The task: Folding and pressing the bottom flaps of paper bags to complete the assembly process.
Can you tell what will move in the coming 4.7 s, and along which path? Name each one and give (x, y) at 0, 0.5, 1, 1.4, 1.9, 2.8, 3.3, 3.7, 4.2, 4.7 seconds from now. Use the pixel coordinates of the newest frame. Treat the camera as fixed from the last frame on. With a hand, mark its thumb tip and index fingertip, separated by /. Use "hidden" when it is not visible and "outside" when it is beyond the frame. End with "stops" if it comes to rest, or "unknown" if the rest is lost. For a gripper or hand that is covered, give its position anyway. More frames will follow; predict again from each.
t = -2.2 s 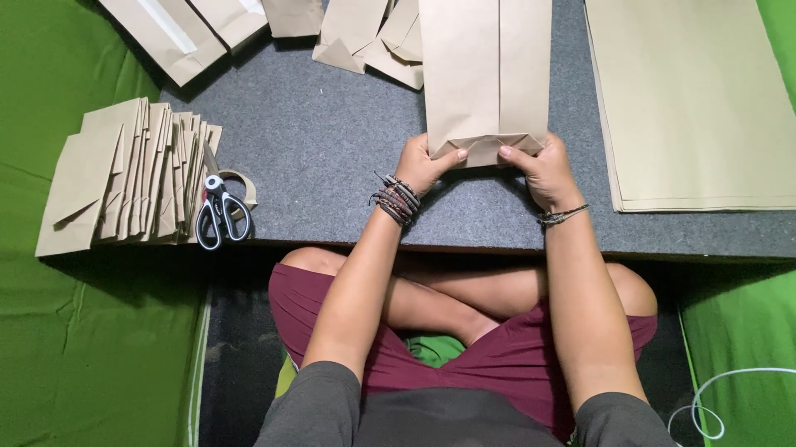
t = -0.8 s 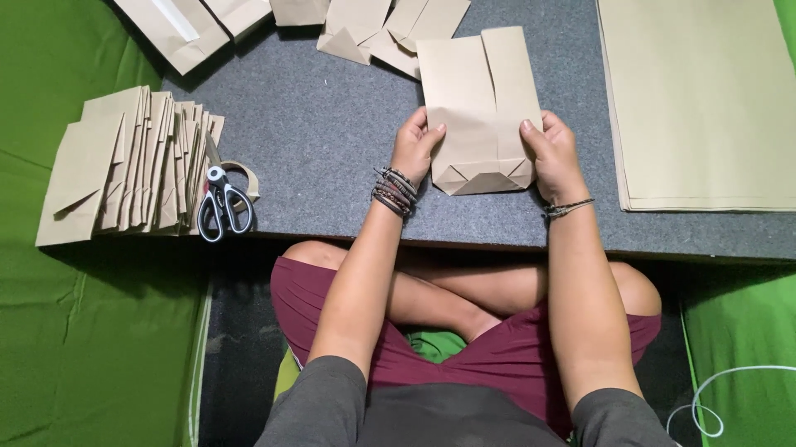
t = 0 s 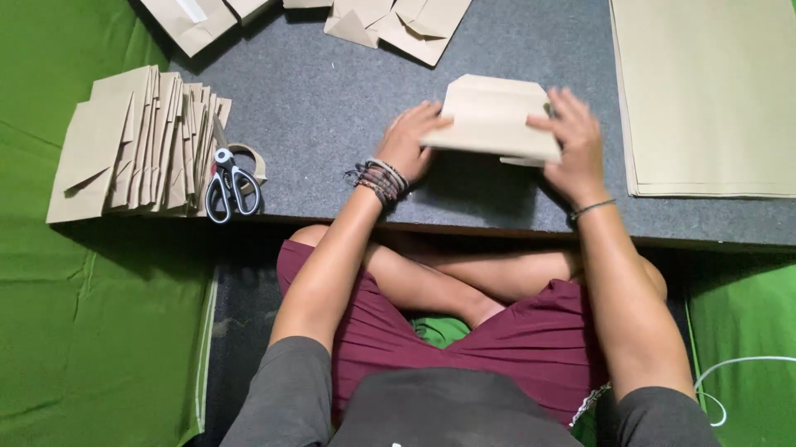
brown paper bag: (493, 118) (492, 150) (479, 138) (476, 138) (478, 139) (485, 142) (495, 141) (498, 139) (493, 157) (476, 147)
left hand: (433, 141)/(450, 119) (447, 164)/(453, 125) (454, 186)/(445, 134) (443, 182)/(450, 130) (454, 209)/(456, 145) (471, 224)/(471, 163) (452, 182)/(446, 141) (469, 164)/(454, 119) (499, 71)/(512, 60) (462, 52)/(476, 47)
right hand: (535, 141)/(528, 123) (532, 186)/(534, 146) (537, 195)/(531, 157) (554, 179)/(543, 162) (532, 187)/(539, 165) (536, 187)/(548, 160) (553, 183)/(567, 154) (551, 185)/(562, 157) (551, 187)/(560, 160) (554, 176)/(554, 161)

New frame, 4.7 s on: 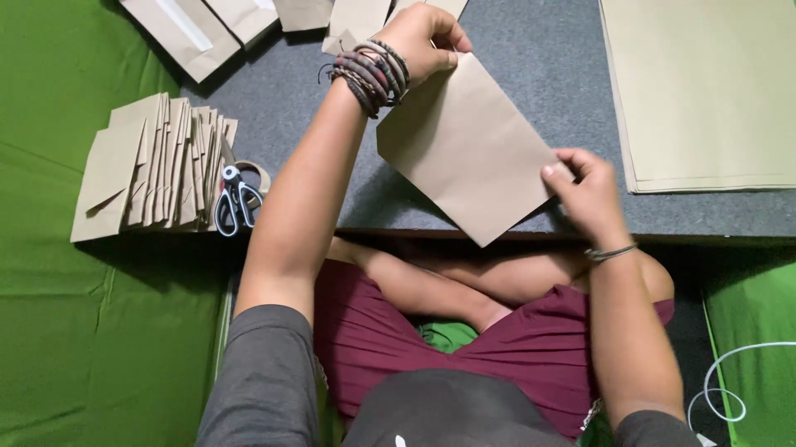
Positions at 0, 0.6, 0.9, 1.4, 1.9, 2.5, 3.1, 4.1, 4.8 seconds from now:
brown paper bag: (470, 149) (497, 109) (492, 123) (492, 124) (495, 125) (497, 131) (500, 131) (499, 135) (493, 138)
left hand: (449, 60)/(462, 55) (430, 138)/(427, 139) (418, 164)/(424, 156) (422, 162)/(432, 153) (427, 176)/(435, 151) (434, 161)/(441, 156) (431, 161)/(433, 159) (436, 166)/(433, 160) (440, 160)/(438, 156)
right hand: (549, 173)/(549, 158) (550, 164)/(544, 153) (551, 170)/(545, 155) (552, 171)/(547, 158) (565, 164)/(557, 159) (551, 173)/(544, 160) (545, 178)/(539, 169) (488, 176)/(490, 175) (546, 164)/(545, 162)

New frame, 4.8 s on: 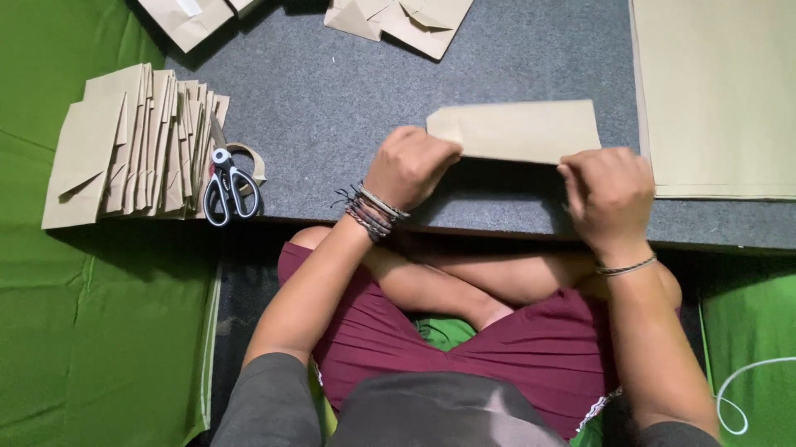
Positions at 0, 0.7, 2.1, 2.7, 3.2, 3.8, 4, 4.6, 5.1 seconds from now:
brown paper bag: (514, 132) (510, 112) (462, 152) (454, 152) (453, 154) (452, 148) stops
left hand: (455, 154)/(453, 150) (430, 119)/(424, 110) (442, 194)/(438, 175) (440, 194)/(421, 185) (503, 197)/(506, 188) (495, 183)/(480, 183) (496, 182)/(478, 181) (498, 192)/(491, 180) (502, 187)/(481, 182)
right hand: (567, 162)/(567, 161) (458, 160)/(466, 135) (525, 209)/(529, 185) (519, 196)/(512, 193) (520, 201)/(520, 194) (523, 188)/(528, 189) (525, 186)/(533, 185) (526, 194)/(529, 189) (527, 191)/(536, 192)

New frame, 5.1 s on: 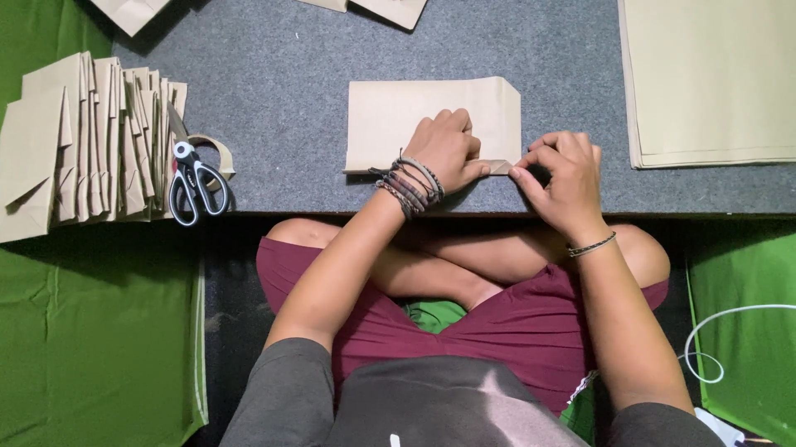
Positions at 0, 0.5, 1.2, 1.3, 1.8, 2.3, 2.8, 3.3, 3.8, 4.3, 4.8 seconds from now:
brown paper bag: (433, 127) (434, 125) (434, 124) (435, 124) (434, 123) (432, 128) (445, 167) (451, 146) (454, 136) stops
left hand: (486, 167)/(465, 161) (485, 159)/(466, 159) (483, 159)/(462, 158) (482, 160)/(462, 158) (481, 154)/(462, 156) (427, 155)/(395, 166) (471, 207)/(454, 224) (491, 196)/(466, 201) (506, 186)/(505, 112) (503, 190)/(489, 110) (501, 144)/(493, 75)
right hand: (512, 170)/(522, 170) (506, 163)/(523, 168) (505, 159)/(523, 167) (506, 160)/(523, 166) (506, 158)/(523, 165) (504, 159)/(522, 165) (504, 109)/(517, 103) (495, 75)/(511, 35) (480, 54)/(504, 21) (497, 122)/(492, 85) (496, 146)/(497, 106)

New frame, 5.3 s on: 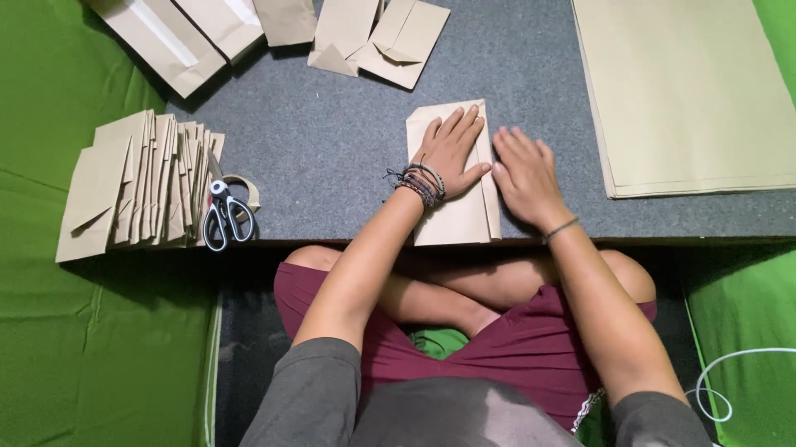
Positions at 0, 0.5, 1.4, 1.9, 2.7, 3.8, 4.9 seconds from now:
right hand: (496, 167)/(495, 136) (491, 123)/(486, 96) (506, 130)/(491, 121) (497, 129)/(484, 107) (490, 121)/(486, 101) (489, 227)/(498, 189) (483, 181)/(490, 151)

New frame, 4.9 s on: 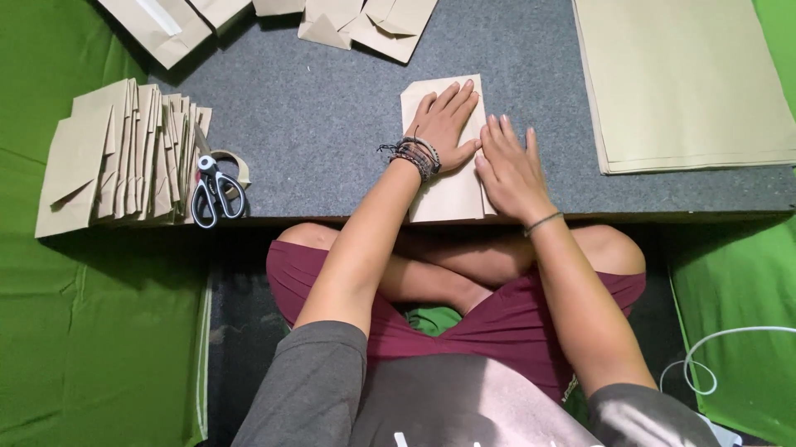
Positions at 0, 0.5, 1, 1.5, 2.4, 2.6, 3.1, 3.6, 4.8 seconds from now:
left hand: (477, 143)/(474, 95) (475, 144)/(472, 94) (479, 147)/(475, 98) (465, 147)/(472, 103) (475, 145)/(473, 98) (475, 145)/(473, 97) (475, 144)/(473, 97) (465, 147)/(471, 99) (480, 161)/(468, 103)
right hand: (478, 158)/(484, 128) (472, 227)/(490, 183) (471, 172)/(486, 142) (461, 140)/(480, 112) (466, 234)/(490, 185) (485, 258)/(492, 215) (478, 141)/(485, 110) (464, 134)/(479, 104) (474, 267)/(491, 222)

